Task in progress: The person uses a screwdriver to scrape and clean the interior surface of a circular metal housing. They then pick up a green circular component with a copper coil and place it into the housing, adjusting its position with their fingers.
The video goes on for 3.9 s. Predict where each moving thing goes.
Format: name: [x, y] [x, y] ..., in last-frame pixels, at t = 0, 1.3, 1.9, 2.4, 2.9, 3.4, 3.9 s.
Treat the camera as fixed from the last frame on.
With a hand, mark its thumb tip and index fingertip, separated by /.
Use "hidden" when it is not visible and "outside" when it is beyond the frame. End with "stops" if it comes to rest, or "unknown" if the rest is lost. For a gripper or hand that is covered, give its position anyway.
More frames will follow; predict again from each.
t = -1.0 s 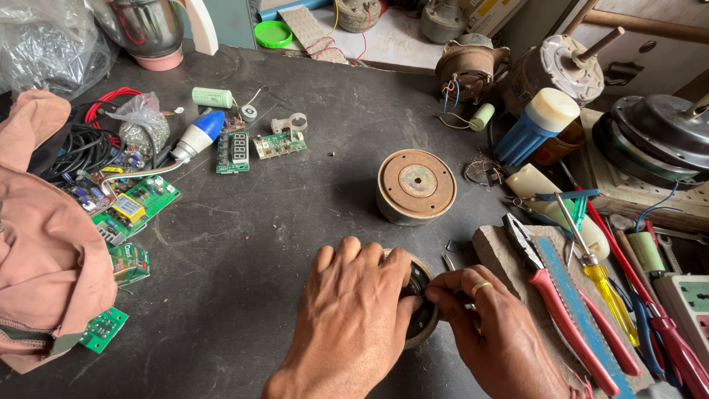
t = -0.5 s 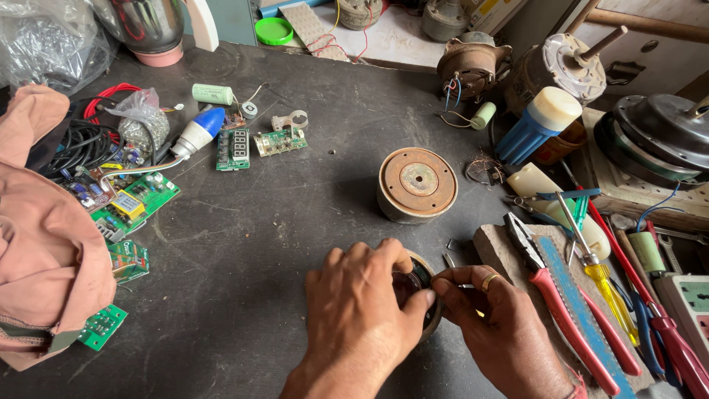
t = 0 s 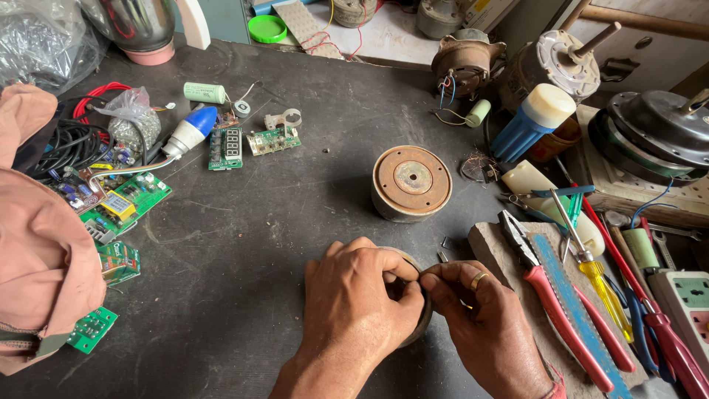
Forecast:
blue-handled scissors: [636, 317] [636, 317] [644, 311] [694, 351] [540, 239] [508, 258] [464, 255]
right hand: [429, 287]/[424, 275] [670, 326]/[672, 323] [633, 340]/[647, 339] [659, 321]/[656, 320] [550, 300]/[560, 289] [497, 281]/[480, 243] [437, 294]/[451, 262]

